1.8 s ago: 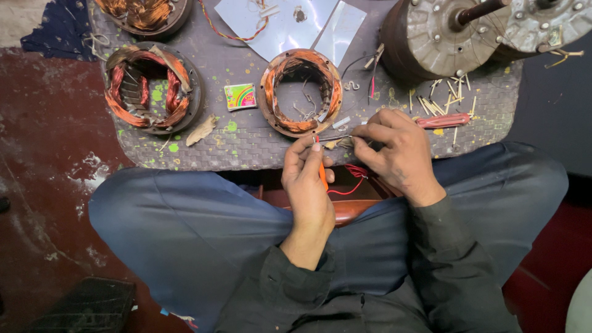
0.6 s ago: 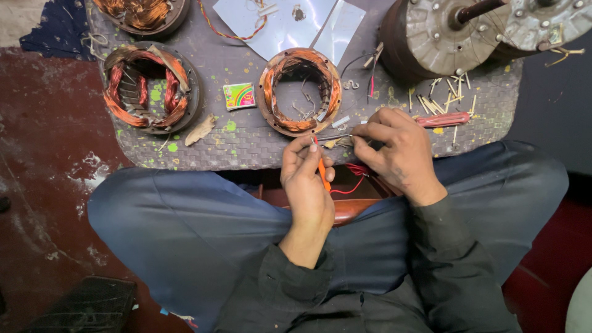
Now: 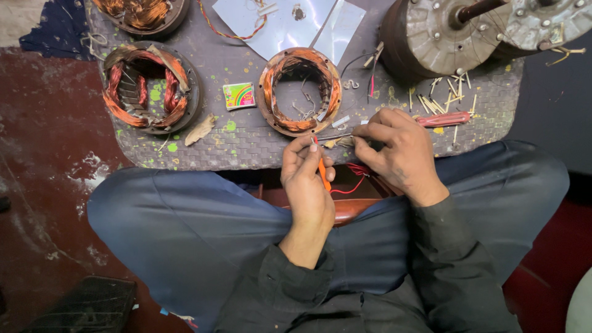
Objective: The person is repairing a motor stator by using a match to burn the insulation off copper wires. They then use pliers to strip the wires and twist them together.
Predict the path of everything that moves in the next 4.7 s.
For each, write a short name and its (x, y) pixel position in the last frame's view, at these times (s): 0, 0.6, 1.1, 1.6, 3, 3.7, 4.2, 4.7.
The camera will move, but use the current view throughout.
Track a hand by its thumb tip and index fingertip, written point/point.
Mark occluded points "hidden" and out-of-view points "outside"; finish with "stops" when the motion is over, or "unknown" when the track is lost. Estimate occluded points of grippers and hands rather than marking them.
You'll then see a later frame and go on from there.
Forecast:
copper-wound stator with white lacing: (299, 92) (299, 92) (299, 92) (299, 92) (301, 94) (316, 81) (335, 106) (349, 137)
orange-handled pliers: (323, 171) (336, 178) (345, 170) (345, 175) (383, 86) (387, 85) (386, 79) (384, 74)
red lead wire bundle: (353, 177) (355, 178) (335, 151) (335, 144) (443, 93) (435, 89) stops
white binding string: hidden hidden hidden hidden hidden hidden (342, 137) (360, 171)
left hand: (313, 145)/(310, 139) (328, 151)/(329, 143) (333, 155)/(329, 147) (335, 152)/(330, 139) (267, 138)/(287, 88) (312, 141)/(292, 105) (290, 161)/(320, 127) (289, 186)/(331, 126)
right hand: (356, 141)/(358, 134) (372, 128)/(378, 119) (353, 155)/(350, 154) (347, 159)/(346, 159) (382, 100)/(391, 84) (391, 111)/(393, 96) (407, 111)/(392, 74) (397, 154)/(401, 106)

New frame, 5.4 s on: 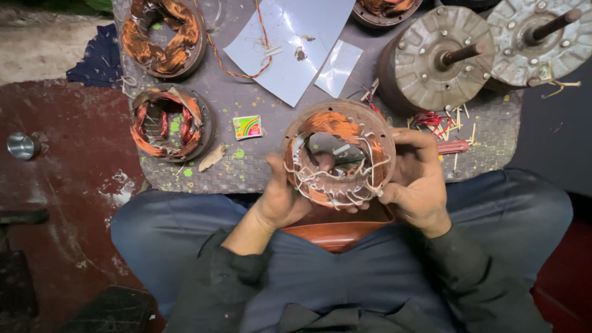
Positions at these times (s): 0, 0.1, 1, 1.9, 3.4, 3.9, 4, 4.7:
copper-wound stator with white lacing: (339, 154) (338, 153) (347, 139) (360, 153) (332, 146) (341, 158) stops
white binding string: (338, 182) (338, 181) (356, 163) (378, 190) (336, 176) hidden hidden hidden
left hand: (267, 157)/(326, 166) (266, 156)/(324, 176) (276, 174)/(354, 150) (328, 214)/(348, 155) (276, 150)/(310, 130) (314, 165)/(318, 143) (313, 165)/(315, 134) (325, 172)/(315, 130)
right hand: (384, 197)/(398, 136) (385, 196)/(397, 135) (390, 149)/(381, 114) (384, 152)/(371, 131) (379, 164)/(374, 116) (359, 159)/(378, 125) (360, 160)/(381, 125) (358, 176)/(383, 142)

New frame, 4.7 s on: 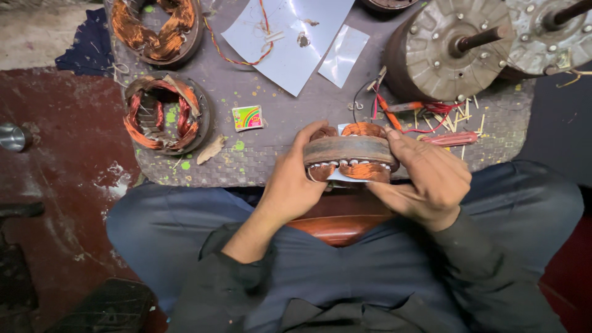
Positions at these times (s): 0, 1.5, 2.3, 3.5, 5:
copper-wound stator with white lacing: (350, 154) (335, 142) (325, 132) stops
white binding string: hidden (340, 170) (330, 161) hidden (331, 164)
left hand: (332, 164)/(322, 120) (309, 130)/(297, 115) (300, 114)/(287, 111) (317, 148)/(318, 145) (325, 166)/(326, 158)
right hand: (367, 170)/(396, 134) (386, 129)/(375, 119) (365, 134)/(365, 114) (395, 161)/(399, 118) (336, 173)/(345, 159)

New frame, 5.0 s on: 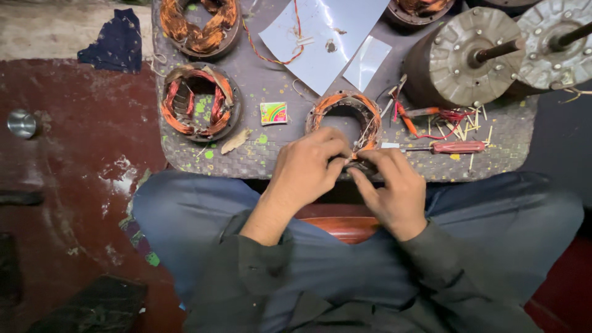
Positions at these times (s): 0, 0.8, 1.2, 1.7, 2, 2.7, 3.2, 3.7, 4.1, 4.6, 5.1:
white binding string: (351, 159) (362, 162) (371, 151) (368, 156) (347, 156) (358, 160) (342, 190) (355, 160) (353, 158) (351, 157) (362, 157)
left hand: (345, 160)/(346, 153) (354, 153)/(352, 148) (352, 145)/(350, 134) (353, 160)/(359, 150) (347, 134)/(342, 129) (347, 145)/(349, 135) (345, 149)/(352, 136) (342, 161)/(346, 154) (339, 160)/(341, 151) (345, 160)/(344, 132) (345, 158)/(346, 134)
right hand: (354, 168)/(363, 155) (373, 161)/(381, 160) (389, 148)/(394, 144) (376, 156)/(380, 150) (353, 163)/(362, 160) (362, 165)/(375, 166) (339, 236)/(340, 233) (367, 159)/(369, 152) (357, 158)/(356, 149) (363, 156)/(361, 140) (380, 140)/(382, 131)

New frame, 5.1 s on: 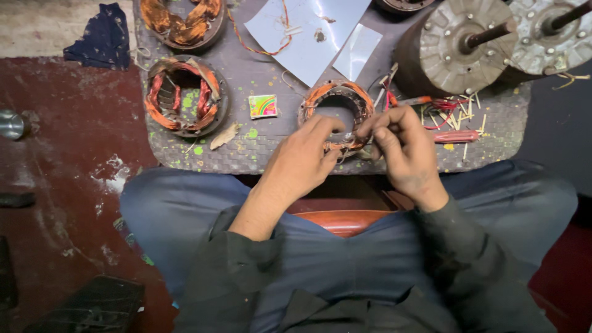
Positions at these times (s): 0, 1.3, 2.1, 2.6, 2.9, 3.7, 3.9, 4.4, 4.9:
white binding string: (356, 150) hidden (348, 152) (355, 153) (346, 153) (345, 149) (343, 162) (314, 204) (342, 157)
left hand: (338, 151)/(339, 126) (340, 146)/(339, 140) (343, 149)/(342, 138) (346, 149)/(350, 134) (344, 139)/(344, 133) (341, 142)/(351, 121) (340, 141)/(349, 121) (340, 167)/(356, 151) (337, 159)/(321, 156)
right hand: (374, 132)/(376, 123) (469, 123)/(467, 110) (348, 157)/(354, 153) (364, 155)/(372, 152) (349, 160)/(358, 157) (346, 155)/(355, 157) (345, 187)/(350, 187) (336, 269)/(341, 271) (355, 157)/(362, 154)

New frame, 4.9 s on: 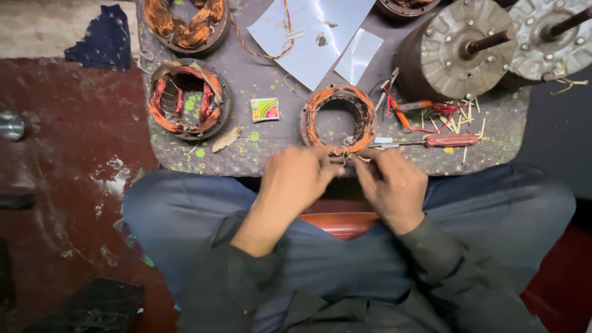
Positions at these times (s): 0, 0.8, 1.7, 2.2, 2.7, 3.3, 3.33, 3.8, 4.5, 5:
white binding string: (344, 159) (354, 157) (353, 160) (354, 154) (353, 157) (521, 183) (528, 185) (358, 148) (360, 158) (348, 174)
left hand: (339, 161)/(323, 159) (348, 158)/(346, 135) (342, 161)/(340, 140) (347, 150)/(349, 145) (349, 149)/(349, 145) (341, 138)/(341, 134) (341, 137)/(340, 133) (348, 144)/(351, 140) (349, 156)/(353, 149) (343, 139)/(342, 126)
right hand: (357, 160)/(364, 156) (367, 157)/(370, 158) (364, 168)/(371, 166) (351, 158)/(362, 151) (359, 161)/(367, 160) (474, 151)/(483, 118) (483, 146)/(492, 115) (361, 157)/(368, 146) (364, 173)/(362, 171) (357, 207)/(358, 205)

